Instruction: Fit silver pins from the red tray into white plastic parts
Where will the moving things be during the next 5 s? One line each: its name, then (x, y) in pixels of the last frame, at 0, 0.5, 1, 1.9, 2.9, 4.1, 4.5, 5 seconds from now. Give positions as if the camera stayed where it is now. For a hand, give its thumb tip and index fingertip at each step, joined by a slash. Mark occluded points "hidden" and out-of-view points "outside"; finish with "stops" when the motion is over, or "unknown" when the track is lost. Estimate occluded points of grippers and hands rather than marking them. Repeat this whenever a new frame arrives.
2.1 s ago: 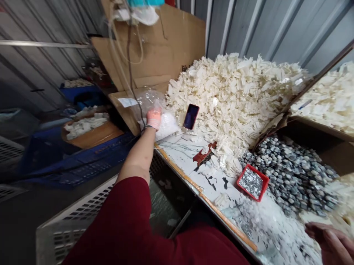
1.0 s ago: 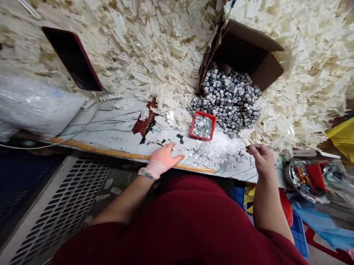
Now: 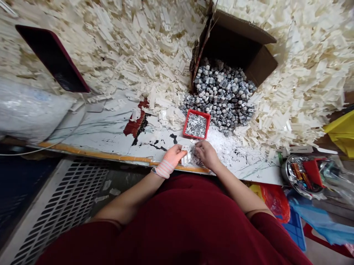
white plastic housing part: (186, 158) (195, 156) (206, 160) (210, 164) (212, 166) (212, 167) (212, 164) (212, 163)
left hand: (188, 151)/(186, 150) (199, 149)/(194, 149) (210, 154)/(206, 152) (216, 158)/(211, 156) (216, 160)/(210, 158) (217, 161)/(213, 159) (216, 158)/(212, 157) (215, 158)/(213, 158)
right hand: (195, 148)/(194, 149) (197, 148)/(197, 149) (239, 160)/(236, 159) (234, 164)/(233, 165) (218, 155)/(217, 156) (243, 155)/(240, 157) (218, 150)/(217, 151) (218, 154)/(217, 156)

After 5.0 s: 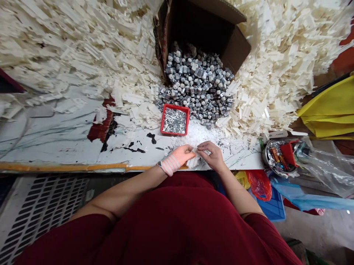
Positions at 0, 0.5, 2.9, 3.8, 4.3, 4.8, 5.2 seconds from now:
white plastic housing part: (192, 160) (189, 165) hidden (186, 152) (185, 148) (182, 147) (182, 148)
white plastic cover piece: hidden hidden (236, 142) (193, 150) (187, 145) (183, 144) (182, 146)
right hand: (198, 150)/(197, 152) (196, 140)/(196, 137) (239, 141)/(240, 143) (193, 149)/(196, 153) (186, 151)/(192, 153) (182, 158)/(191, 147) (184, 155)/(182, 150)

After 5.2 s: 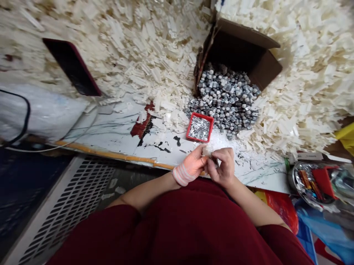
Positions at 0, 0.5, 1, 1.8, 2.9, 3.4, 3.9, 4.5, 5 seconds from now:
white plastic housing part: hidden hidden (166, 142) (197, 146) (198, 155) (198, 159) (198, 162) (199, 160) (197, 158)
left hand: (212, 157)/(209, 153) (154, 146)/(149, 144) (169, 140)/(166, 138) (199, 140)/(197, 138) (201, 151)/(195, 147) (200, 155)/(195, 153) (199, 158)/(196, 155) (200, 155)/(196, 153) (199, 151)/(193, 150)
right hand: (209, 160)/(210, 154) (203, 136)/(203, 136) (203, 126)/(202, 127) (202, 134)/(205, 130) (201, 146)/(201, 141) (201, 149)/(204, 145) (200, 152)/(205, 149) (202, 147)/(204, 147) (205, 137)/(205, 139)

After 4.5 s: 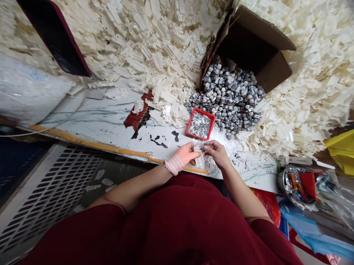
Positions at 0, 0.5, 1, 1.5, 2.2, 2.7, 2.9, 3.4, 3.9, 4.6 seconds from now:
white plastic housing part: (200, 158) (198, 156) (200, 158) (203, 165) (211, 170) (210, 168) (210, 168) (207, 170) (208, 169) (203, 164)
left hand: (202, 154)/(197, 151) (201, 150)/(194, 148) (203, 153)/(197, 151) (208, 159)/(202, 156) (215, 164)/(209, 160) (215, 163)/(208, 159) (215, 163)/(209, 159) (211, 164)/(205, 160) (211, 163)/(206, 161) (207, 159)/(208, 156)
right hand: (204, 146)/(205, 146) (207, 135)/(206, 137) (205, 149)/(204, 150) (206, 156)/(205, 156) (226, 163)/(224, 164) (215, 157)/(214, 158) (216, 157)/(214, 158) (240, 170)/(241, 170) (237, 161)/(234, 159) (209, 155)/(208, 154)

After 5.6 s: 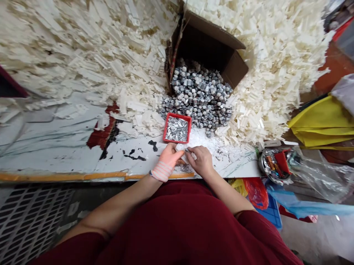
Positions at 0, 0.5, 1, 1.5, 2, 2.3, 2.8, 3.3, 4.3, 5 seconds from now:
white plastic housing part: (184, 156) (186, 161) (185, 162) (189, 165) (188, 161) (184, 159) (183, 160) (184, 157) (183, 154) (184, 160)
white plastic cover piece: hidden (222, 132) (214, 137) (196, 152) (192, 157) (196, 156) (188, 158) (187, 158) (184, 151) (185, 158)
left hand: (188, 151)/(181, 148) (190, 154)/(185, 151) (189, 155)/(185, 151) (193, 157)/(188, 154) (190, 153)/(185, 151) (187, 152)/(182, 149) (185, 155)/(183, 151) (189, 156)/(187, 149) (187, 157)/(182, 146) (186, 166)/(180, 154)
right hand: (186, 153)/(186, 152) (224, 130)/(225, 131) (218, 137)/(217, 134) (192, 145)/(197, 143) (193, 149)/(195, 151) (201, 152)/(202, 153) (191, 159)/(195, 160) (190, 159)/(194, 160) (181, 166)/(190, 159) (181, 173)/(188, 164)

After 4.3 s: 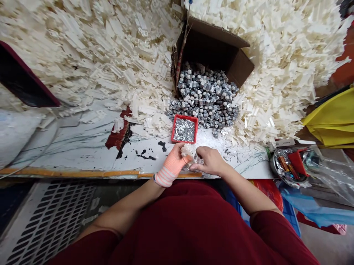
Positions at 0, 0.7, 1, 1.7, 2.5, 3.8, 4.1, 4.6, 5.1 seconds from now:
left hand: (193, 156)/(188, 146) (192, 165)/(186, 154) (192, 162)/(186, 152) (195, 161)/(189, 153) (141, 137)/(144, 127) (188, 145)/(184, 144) (187, 147)/(183, 146) (187, 148)/(183, 147) (189, 152)/(183, 150)
right hand: (188, 166)/(197, 159) (188, 172)/(194, 164) (188, 169)/(195, 159) (187, 170)/(194, 157) (190, 132)/(189, 127) (188, 139)/(188, 141) (188, 141)/(187, 142) (189, 144)/(187, 144) (190, 147)/(190, 149)

